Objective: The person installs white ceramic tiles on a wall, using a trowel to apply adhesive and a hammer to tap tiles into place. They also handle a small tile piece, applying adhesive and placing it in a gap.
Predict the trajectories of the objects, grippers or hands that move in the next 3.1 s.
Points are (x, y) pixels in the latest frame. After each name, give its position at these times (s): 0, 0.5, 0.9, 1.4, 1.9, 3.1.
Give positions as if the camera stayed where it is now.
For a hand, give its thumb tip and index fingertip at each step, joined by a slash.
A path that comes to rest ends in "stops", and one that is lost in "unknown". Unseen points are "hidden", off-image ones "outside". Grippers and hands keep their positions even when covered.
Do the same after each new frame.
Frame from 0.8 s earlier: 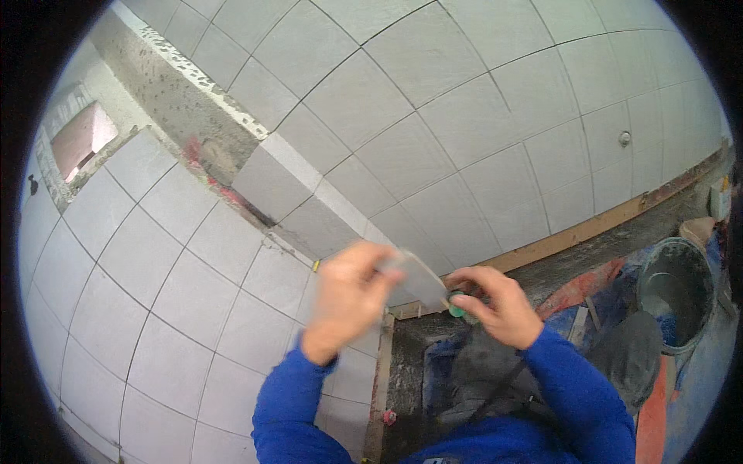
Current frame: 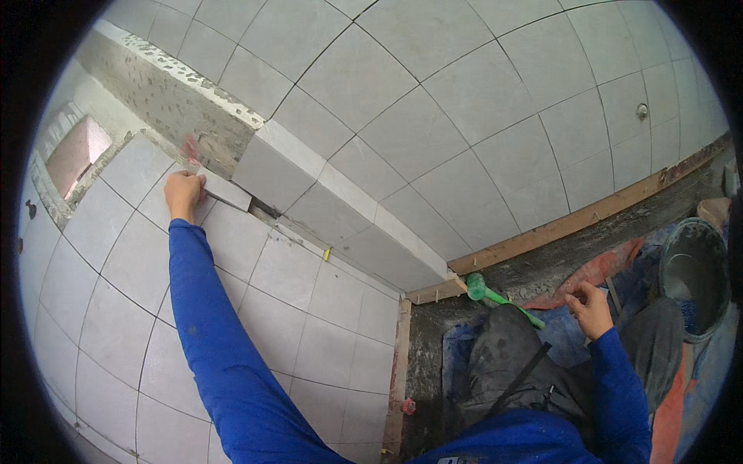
narrow white tile piece: (225, 190) (242, 197) (249, 201) stops
left hand: (202, 178)/(198, 182) (220, 183)/(215, 181) stops

